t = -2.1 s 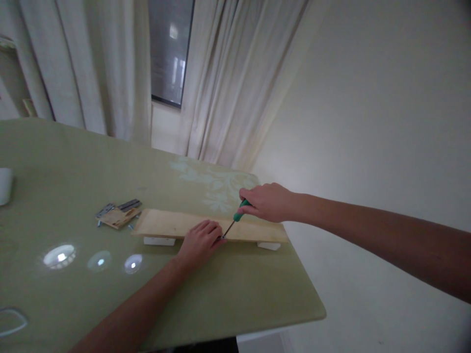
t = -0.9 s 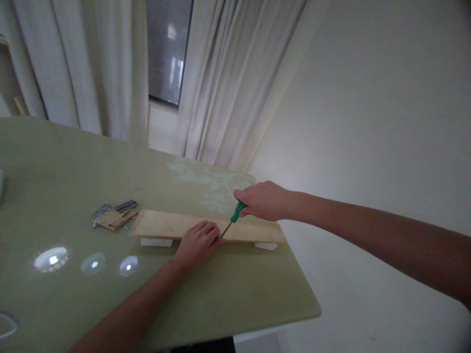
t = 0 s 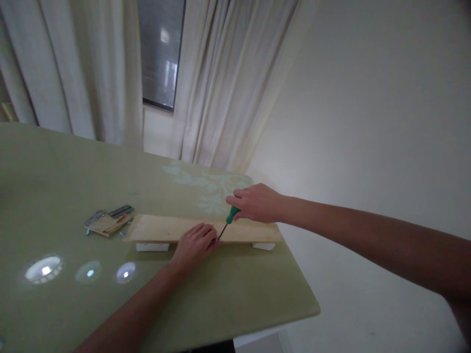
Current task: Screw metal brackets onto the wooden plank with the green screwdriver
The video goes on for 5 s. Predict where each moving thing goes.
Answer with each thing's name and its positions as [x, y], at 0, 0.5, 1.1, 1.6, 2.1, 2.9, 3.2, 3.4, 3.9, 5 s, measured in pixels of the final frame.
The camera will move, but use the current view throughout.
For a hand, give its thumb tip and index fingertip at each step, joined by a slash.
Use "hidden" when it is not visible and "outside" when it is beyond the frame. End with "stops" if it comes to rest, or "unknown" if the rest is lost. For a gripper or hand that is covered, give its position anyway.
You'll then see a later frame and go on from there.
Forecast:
green-handled screwdriver: [231, 216] [231, 216] [233, 216] [233, 218] [233, 218] [229, 219] [240, 198] [238, 202] [236, 213] [254, 211]
left hand: [218, 241]/[215, 239] [218, 241]/[215, 239] [217, 240]/[215, 238] [217, 240]/[215, 238] [217, 241]/[214, 238] [216, 240]/[214, 238] [208, 241]/[206, 234] [209, 241]/[207, 239] [211, 242]/[213, 238] [208, 244]/[212, 242]
right hand: [231, 218]/[231, 205] [234, 217]/[234, 208] [227, 214]/[239, 206] [225, 211]/[237, 206] [227, 211]/[241, 205] [229, 223]/[232, 214] [239, 196]/[243, 195] [243, 203]/[245, 199] [238, 219]/[243, 218] [249, 213]/[253, 206]

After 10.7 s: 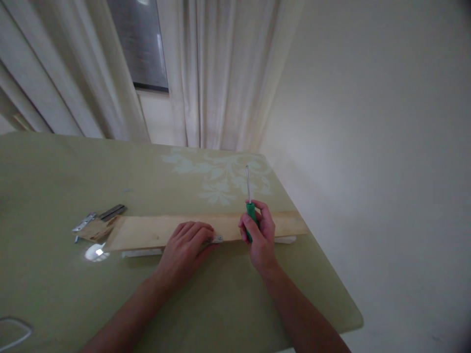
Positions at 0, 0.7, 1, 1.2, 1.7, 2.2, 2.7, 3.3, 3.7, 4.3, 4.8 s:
green-handled screwdriver: [250, 208] [251, 209] [250, 208] [250, 209] [250, 208] [250, 208] [252, 203] [260, 261] [250, 242] [242, 223] [240, 223]
left hand: [217, 242]/[214, 237] [214, 243]/[215, 239] [212, 237]/[214, 233] [216, 241]/[215, 230] [209, 241]/[217, 233] [202, 235]/[209, 224] [217, 243]/[215, 246] [215, 243]/[214, 245] [215, 242]/[216, 242] stops
right hand: [245, 214]/[248, 206] [245, 214]/[249, 205] [245, 214]/[248, 206] [244, 214]/[248, 206] [244, 214]/[247, 206] [245, 214]/[248, 204] [249, 207]/[251, 197] [263, 268]/[252, 248] [255, 247]/[246, 239] [244, 228]/[236, 226] [243, 229]/[234, 226]

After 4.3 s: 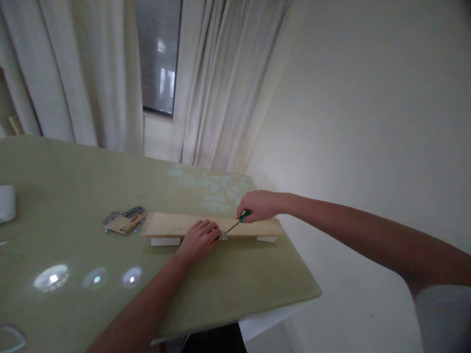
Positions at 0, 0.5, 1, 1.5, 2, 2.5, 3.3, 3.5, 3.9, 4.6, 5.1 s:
green-handled screwdriver: [243, 218] [242, 217] [240, 216] [233, 216] [234, 211] [239, 204] [236, 206] [237, 209] [236, 207] [238, 209] [236, 212]
right hand: [245, 220]/[238, 221] [245, 220]/[237, 221] [242, 220]/[235, 221] [223, 217]/[231, 209] [222, 191]/[226, 196] [240, 184]/[235, 196] [235, 196]/[224, 207] [237, 206]/[228, 208] [234, 200]/[224, 200] [239, 208]/[233, 201] [235, 216]/[239, 210]

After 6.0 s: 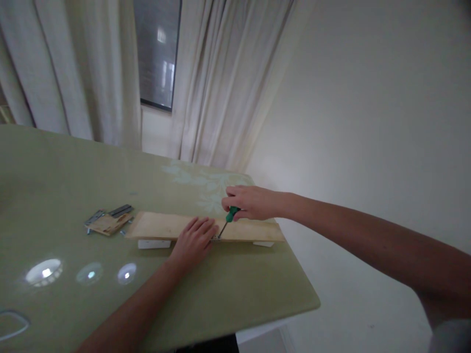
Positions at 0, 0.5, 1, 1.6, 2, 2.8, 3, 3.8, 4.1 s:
left hand: [209, 238]/[218, 229] [208, 237]/[217, 229] [207, 237]/[216, 229] [206, 238]/[216, 229] [206, 238]/[217, 229] [207, 238]/[217, 229] [207, 238]/[217, 229] [209, 239]/[217, 229] [219, 237]/[221, 231]
right hand: [232, 221]/[227, 211] [229, 220]/[225, 212] [228, 219]/[226, 213] [224, 217]/[222, 207] [223, 216]/[218, 209] [227, 206]/[234, 199] [224, 218]/[225, 207] [231, 206]/[235, 204] [229, 209]/[234, 206]

